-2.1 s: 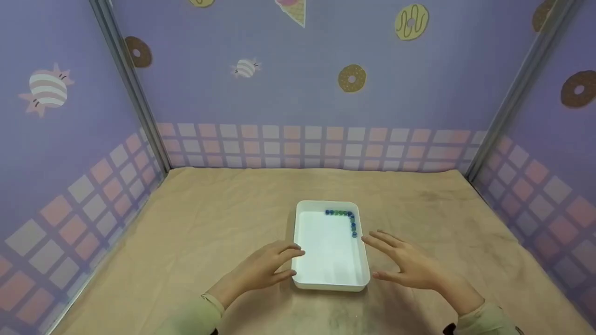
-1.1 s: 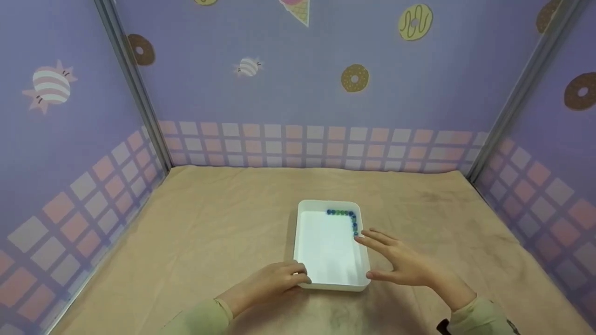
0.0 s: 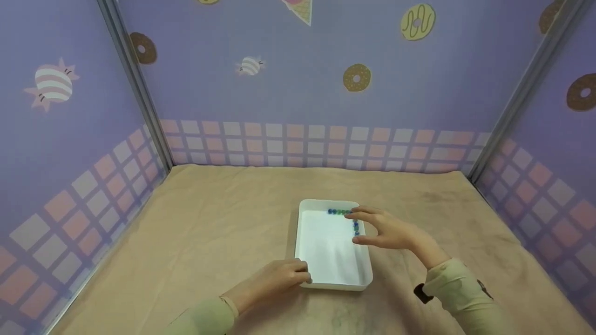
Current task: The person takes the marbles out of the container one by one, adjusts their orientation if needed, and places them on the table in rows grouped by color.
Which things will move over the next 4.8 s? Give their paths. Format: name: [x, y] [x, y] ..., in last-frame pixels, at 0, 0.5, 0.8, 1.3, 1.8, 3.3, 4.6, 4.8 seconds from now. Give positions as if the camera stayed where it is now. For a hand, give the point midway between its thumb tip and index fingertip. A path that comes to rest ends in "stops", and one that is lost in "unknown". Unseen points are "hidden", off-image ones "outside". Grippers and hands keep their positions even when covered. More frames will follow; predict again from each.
right hand: [345, 224] [339, 204] [341, 194] [339, 191] [338, 197] [342, 206] stops

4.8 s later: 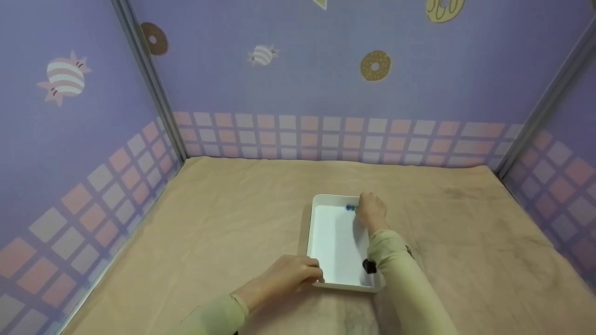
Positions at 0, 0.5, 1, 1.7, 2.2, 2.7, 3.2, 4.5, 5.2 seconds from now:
green glass marble: hidden hidden [386, 201] [399, 208] [399, 211] [398, 217] [396, 220] stops
right hand: [359, 203] [363, 197] [384, 197] [398, 203] [396, 205] [396, 210] [395, 215] stops

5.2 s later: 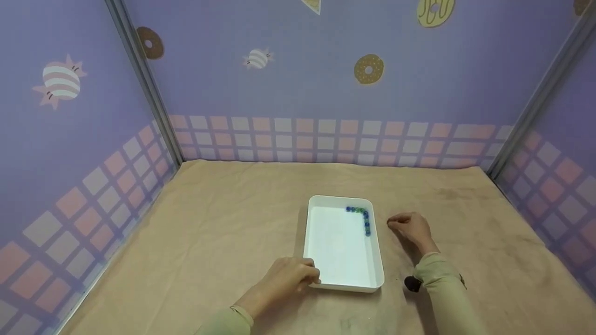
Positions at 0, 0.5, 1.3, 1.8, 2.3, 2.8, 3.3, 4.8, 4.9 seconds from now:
right hand: [386, 218] [386, 217] [386, 219] [387, 220] [385, 219] [386, 211] [380, 205] [363, 217] [362, 218]

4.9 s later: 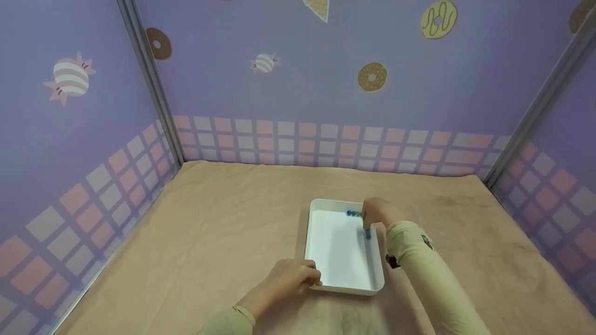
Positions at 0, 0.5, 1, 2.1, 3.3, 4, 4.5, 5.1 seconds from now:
green glass marble: hidden hidden hidden hidden [362, 231] [358, 219] [368, 213] [381, 213]
right hand: [363, 222] [364, 219] [364, 219] [364, 222] [362, 225] [354, 214] [364, 208] [378, 208]

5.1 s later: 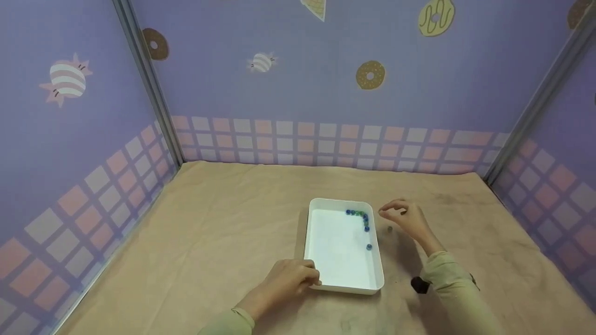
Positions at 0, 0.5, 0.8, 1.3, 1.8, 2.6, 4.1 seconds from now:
green glass marble: [380, 212] [389, 221] [394, 224] [400, 226] stops
right hand: [377, 207] [386, 215] [390, 217] [396, 221] stops

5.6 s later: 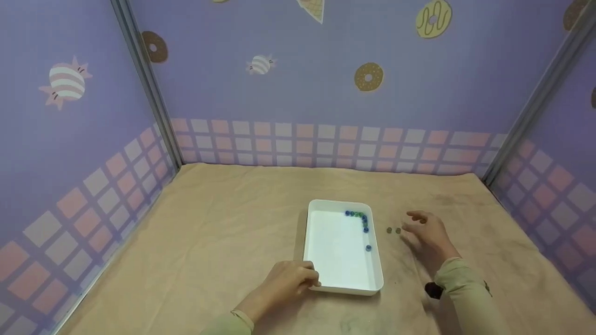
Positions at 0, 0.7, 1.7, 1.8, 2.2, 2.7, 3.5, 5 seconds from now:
right hand: [402, 215] [404, 206] [385, 195] [381, 195] [371, 198] [359, 206] [363, 208] [364, 215]

